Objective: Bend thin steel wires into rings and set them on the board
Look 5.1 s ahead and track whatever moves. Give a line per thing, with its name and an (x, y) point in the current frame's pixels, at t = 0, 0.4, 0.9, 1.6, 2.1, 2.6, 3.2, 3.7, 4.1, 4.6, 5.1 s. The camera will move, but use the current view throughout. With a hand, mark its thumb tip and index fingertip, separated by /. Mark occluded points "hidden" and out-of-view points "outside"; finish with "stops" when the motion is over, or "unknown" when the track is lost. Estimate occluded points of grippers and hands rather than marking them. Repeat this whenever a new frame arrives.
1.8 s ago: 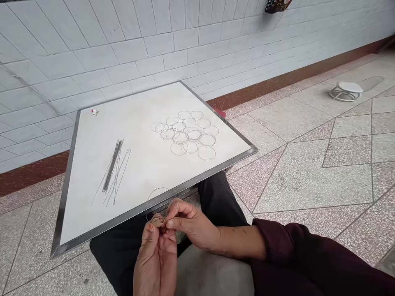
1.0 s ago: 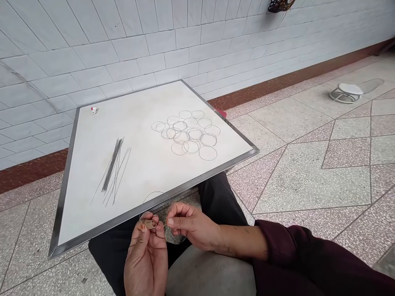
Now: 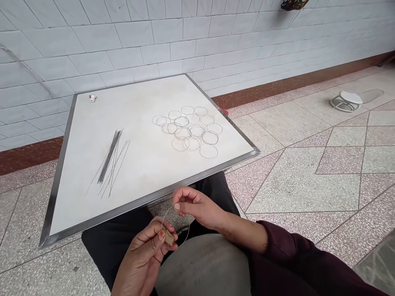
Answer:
thin steel wire ring: (175, 227) (182, 234) (184, 239) (183, 238) (182, 238) (182, 238) (182, 239) (182, 239) (183, 239) stops
left hand: (168, 230)/(171, 235) (175, 231)/(181, 240) (173, 228)/(178, 241) (169, 230)/(177, 243) (167, 227)/(176, 236) (170, 228)/(175, 240) (171, 227)/(175, 243) (170, 226)/(175, 235) (170, 231)/(174, 241) stops
right hand: (173, 207)/(177, 207) (172, 233)/(169, 233) (176, 230)/(173, 233) (175, 230)/(172, 231) (175, 228)/(173, 229) (177, 228)/(174, 230) (175, 233)/(171, 230) (175, 226)/(174, 226) (175, 227)/(173, 226) (177, 231)/(173, 232) (174, 234)/(170, 233)

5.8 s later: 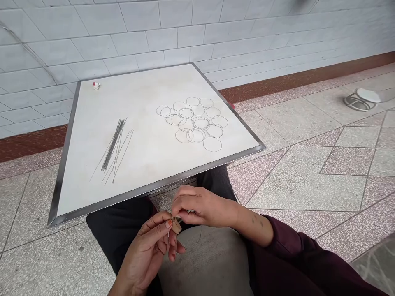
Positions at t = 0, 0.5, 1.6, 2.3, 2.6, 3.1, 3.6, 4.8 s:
left hand: (172, 219)/(173, 228) (172, 218)/(174, 225) (169, 217)/(173, 216) (170, 217)/(173, 219) (172, 218)/(175, 223) (170, 217)/(172, 220) (171, 216)/(175, 225) (173, 221)/(174, 223)
right hand: (177, 218)/(174, 220) (176, 217)/(171, 217) (173, 209)/(166, 212) (172, 213)/(168, 214) (172, 216)/(167, 216) (172, 213)/(169, 213) (172, 214)/(169, 216) (174, 214)/(174, 214)

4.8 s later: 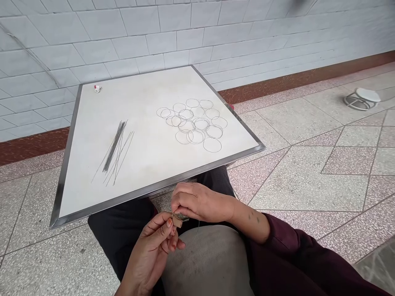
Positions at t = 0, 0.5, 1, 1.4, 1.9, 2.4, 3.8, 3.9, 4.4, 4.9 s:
thin steel wire ring: (184, 225) (186, 228) (188, 230) (188, 228) (187, 226) (187, 222) (170, 206) (171, 206) (175, 205) (177, 207)
left hand: (174, 221)/(175, 223) (175, 226)/(173, 230) (174, 223)/(180, 225) (177, 224)/(178, 226) (175, 221)/(177, 225) (172, 220)/(173, 225) (157, 215)/(153, 208) (157, 216)/(153, 207) (160, 215)/(161, 211) (160, 216)/(162, 214)
right hand: (175, 213)/(175, 213) (176, 216)/(175, 216) (175, 224)/(173, 222) (175, 226)/(170, 221) (177, 223)/(175, 221) (175, 222)/(168, 214) (180, 252)/(169, 173) (180, 253)/(169, 174) (181, 246)/(168, 185) (180, 243)/(168, 188)

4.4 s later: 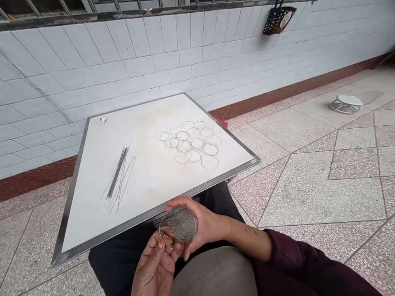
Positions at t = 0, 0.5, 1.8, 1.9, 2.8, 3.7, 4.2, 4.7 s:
thin steel wire ring: (178, 227) (180, 229) (180, 226) (181, 226) (166, 219) (165, 225) (171, 234) (175, 233)
left hand: (164, 239)/(165, 235) (164, 240)/(166, 238) (169, 238)/(170, 238) (169, 238)/(171, 239) (157, 233)/(155, 236) (154, 235)/(153, 237) (161, 238)/(162, 239) (165, 239)/(166, 239)
right hand: (186, 272)/(170, 207) (185, 269)/(170, 210) (182, 265)/(170, 206) (182, 264)/(171, 207) (176, 240)/(175, 237) (181, 224)/(183, 226) (178, 216)/(182, 219) (179, 214)/(182, 217)

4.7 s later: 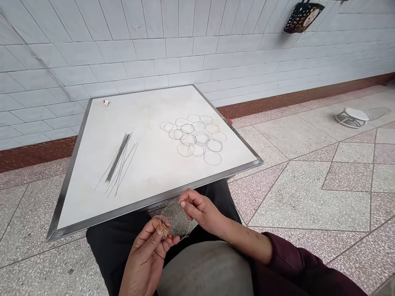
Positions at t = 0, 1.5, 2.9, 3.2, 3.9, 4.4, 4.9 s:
thin steel wire ring: (175, 222) (181, 230) (170, 228) (161, 212) (159, 206) (161, 205) (173, 211)
left hand: (165, 226)/(166, 226) (169, 226)/(170, 231) (157, 234)/(156, 230) (149, 227)/(146, 224) (150, 218)/(147, 219) (151, 219)/(148, 220) (160, 218)/(160, 219)
right hand: (180, 204)/(182, 207) (172, 221)/(167, 221) (179, 207)/(179, 211) (171, 226)/(170, 223) (164, 224)/(169, 227) (172, 214)/(171, 211) (180, 195)/(180, 196)

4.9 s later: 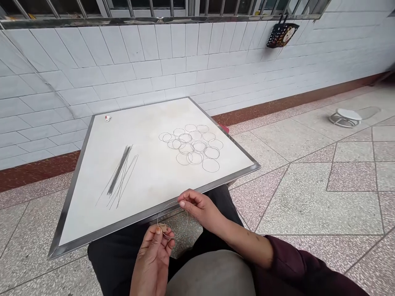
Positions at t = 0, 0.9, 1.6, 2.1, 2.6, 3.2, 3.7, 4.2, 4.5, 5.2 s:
thin steel wire ring: (173, 220) (174, 223) (163, 236) (173, 245) (175, 250) (178, 251) (180, 251) (181, 245) (183, 244) (180, 236)
left hand: (161, 227)/(161, 228) (146, 224)/(165, 208) (133, 228)/(154, 205) (146, 225)/(172, 209) (152, 221)/(181, 211) (160, 222)/(190, 226) (164, 224)/(190, 228) (168, 227)/(174, 221) (174, 232)/(174, 219) (177, 237)/(174, 216)
right hand: (179, 203)/(179, 204) (178, 206)/(179, 207) (171, 241)/(173, 230) (181, 288)/(168, 221) (177, 279)/(166, 222) (173, 232)/(172, 232) (172, 238)/(168, 236) (174, 230)/(174, 230) (175, 232)/(175, 232) (181, 231)/(178, 230)

